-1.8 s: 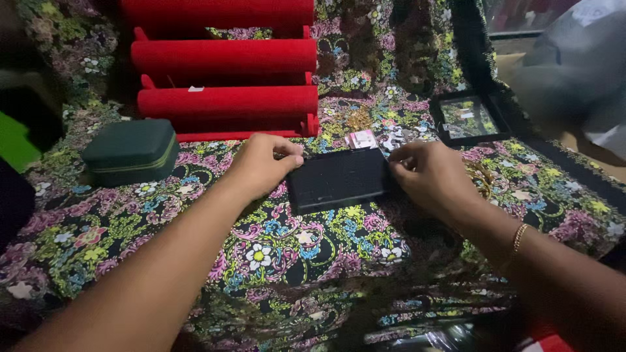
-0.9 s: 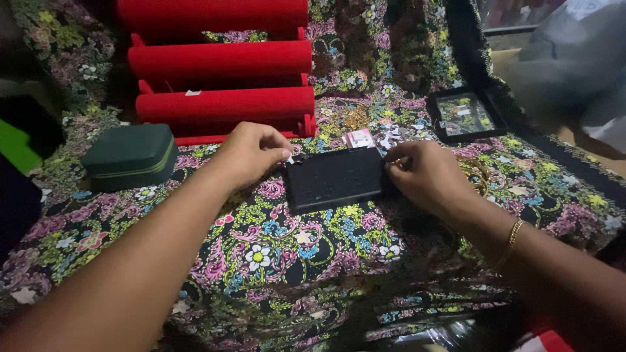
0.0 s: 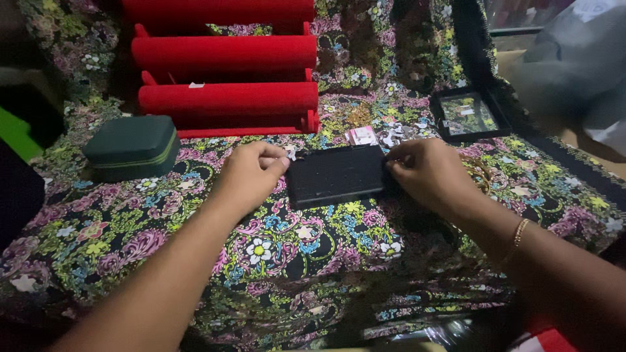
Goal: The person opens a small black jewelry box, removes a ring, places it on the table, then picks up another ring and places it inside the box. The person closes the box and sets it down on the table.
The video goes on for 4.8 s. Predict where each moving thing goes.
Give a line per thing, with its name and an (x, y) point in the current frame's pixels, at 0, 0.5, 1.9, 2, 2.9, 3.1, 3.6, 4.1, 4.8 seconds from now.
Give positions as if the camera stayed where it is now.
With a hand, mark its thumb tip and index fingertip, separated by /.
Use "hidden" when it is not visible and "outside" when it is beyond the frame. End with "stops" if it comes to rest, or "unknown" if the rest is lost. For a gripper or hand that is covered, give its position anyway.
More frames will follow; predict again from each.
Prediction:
gold ring with round white tag: hidden hidden (402, 135) (398, 133) (391, 82) (392, 95) (386, 105) (382, 91) (390, 94)
left hand: (284, 163)/(281, 155) (278, 167)/(277, 163) (304, 182)/(280, 156) (303, 180)/(279, 157) (365, 81)/(367, 85) (370, 92)/(377, 87) (356, 102)/(361, 107) (358, 47)/(355, 62) (362, 85)/(362, 79)
right hand: (395, 166)/(392, 160) (422, 147)/(422, 143) (407, 124)/(408, 127) (410, 116)/(407, 124) (416, 84)/(401, 99) (407, 97)/(391, 104) (408, 104)/(401, 103) (417, 83)/(395, 90) (409, 95)/(378, 107)

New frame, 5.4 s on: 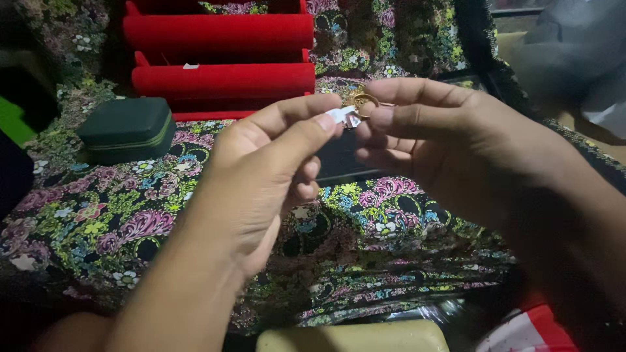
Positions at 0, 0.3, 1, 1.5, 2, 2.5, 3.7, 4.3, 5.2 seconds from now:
gold ring with round white tag: (362, 107) (356, 103) (350, 90) (350, 84) (349, 94) (326, 128) (337, 106) (381, 111) (357, 119)
left hand: (333, 124)/(336, 114) (325, 121)/(333, 103) (327, 110)/(331, 89) (350, 122)/(343, 100) (318, 99)/(323, 87) (321, 95)/(318, 88) (332, 113)/(343, 55) (345, 89)/(350, 78) (344, 138)/(347, 142)
right hand: (386, 113)/(366, 95) (375, 114)/(358, 100) (378, 96)/(353, 83) (378, 84)/(356, 65) (372, 99)/(352, 71) (354, 106)/(337, 125) (358, 92)/(322, 101) (394, 91)/(382, 110) (397, 91)/(398, 96)

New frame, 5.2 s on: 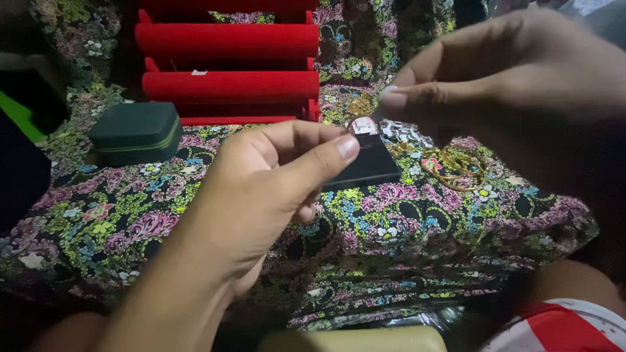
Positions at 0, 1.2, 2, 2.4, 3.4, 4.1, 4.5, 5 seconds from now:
gold ring with round white tag: (364, 126) (307, 114) (315, 119) (327, 127) (305, 95) (293, 95) (333, 119) (352, 116)
left hand: (352, 144)/(354, 148) (313, 129)/(312, 96) (293, 90)/(300, 157) (305, 94)/(303, 165) (288, 87)/(302, 114) (275, 94)/(292, 100) (313, 120)/(320, 131) (281, 99)/(323, 134)
right hand: (402, 101)/(403, 105) (353, 113)/(347, 137) (335, 107)/(331, 130) (347, 115)/(349, 141) (359, 191)/(350, 184) (345, 226)/(328, 206) (340, 245)/(307, 228) (342, 235)/(318, 213)

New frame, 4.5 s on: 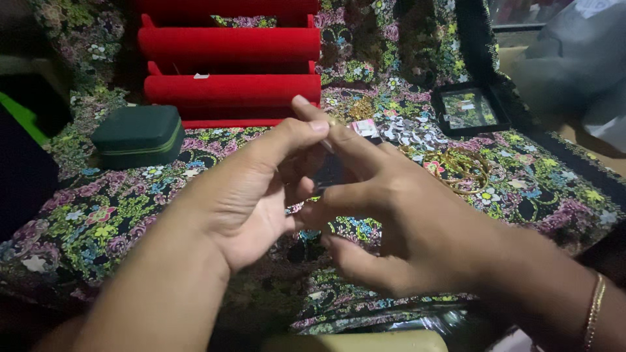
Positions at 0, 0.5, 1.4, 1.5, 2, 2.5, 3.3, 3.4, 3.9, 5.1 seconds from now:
gold ring with round white tag: (332, 123) (350, 121) (317, 142) (341, 144) (335, 152) (343, 159) (347, 156) (350, 150) (348, 160) hidden
left hand: (312, 124)/(319, 134) (280, 104)/(322, 138) (312, 125)/(325, 142) (325, 136)/(339, 149) (298, 135)/(338, 166) (253, 114)/(331, 172) (331, 141)/(355, 164) (280, 117)/(317, 144) (296, 140)/(323, 149) (335, 155)/(344, 163)
right hand: (338, 247)/(305, 230) (340, 237)/(316, 215) (339, 267)/(322, 252) (334, 270)/(300, 247) (331, 279)/(316, 259) (310, 274)/(267, 166) (310, 253)/(275, 158) (321, 249)/(277, 166) (323, 264)/(272, 172) (338, 254)/(312, 243)

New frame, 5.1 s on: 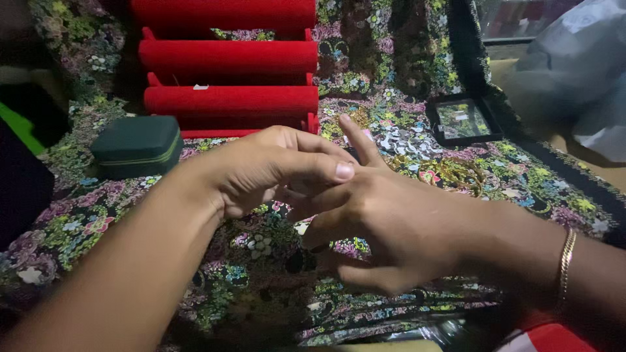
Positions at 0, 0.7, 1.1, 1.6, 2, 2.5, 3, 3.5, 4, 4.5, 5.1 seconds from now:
gold ring with round white tag: hidden hidden hidden (333, 202) (337, 197) (333, 195) (322, 204) (312, 176) (336, 162) (324, 166) (321, 144)
left hand: (336, 168)/(345, 175) (344, 169)/(349, 184) (341, 186)/(345, 188) (333, 183)/(341, 202) (346, 171)/(345, 216) (332, 177)/(351, 203) (336, 181)/(343, 199) (311, 158)/(319, 178) (328, 162)/(325, 170) (322, 157)/(321, 168) (323, 140)/(320, 131)
right hand: (340, 266)/(315, 255) (341, 283)/(316, 258) (348, 287)/(329, 275) (362, 303)/(335, 286) (367, 301)/(329, 285) (366, 298)/(350, 287) (375, 298)/(349, 281) (356, 193)/(332, 167) (337, 161)/(340, 174) (336, 166)/(331, 178) (328, 148)/(328, 147)

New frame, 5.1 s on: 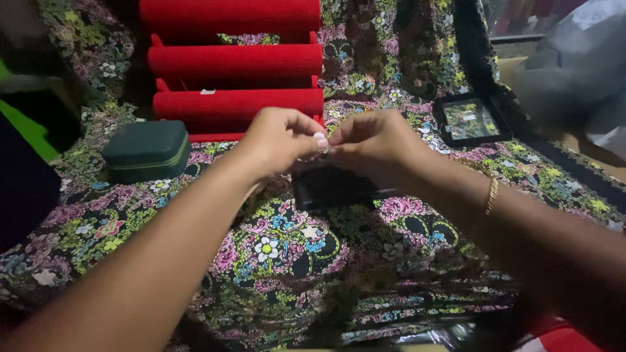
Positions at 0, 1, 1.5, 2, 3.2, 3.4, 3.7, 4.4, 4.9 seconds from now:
gold ring with round white tag: (325, 148) (318, 155) (316, 159) (317, 155) (324, 156) (324, 155) (318, 149) (320, 156) (316, 149)
left hand: (326, 144)/(323, 135) (308, 175)/(305, 174) (307, 175)/(305, 171) (305, 156)/(316, 142) (312, 147)/(320, 156) (310, 144)/(317, 152) (309, 139)/(313, 137) (288, 135)/(309, 151) (306, 144)/(306, 140)
right hand: (331, 151)/(332, 150) (322, 151)/(324, 152) (324, 158)/(326, 152) (328, 157)/(325, 153) (338, 159)/(335, 157) (337, 157)/(334, 155) (330, 154)/(329, 154) (317, 168)/(324, 156) (320, 153)/(321, 154)

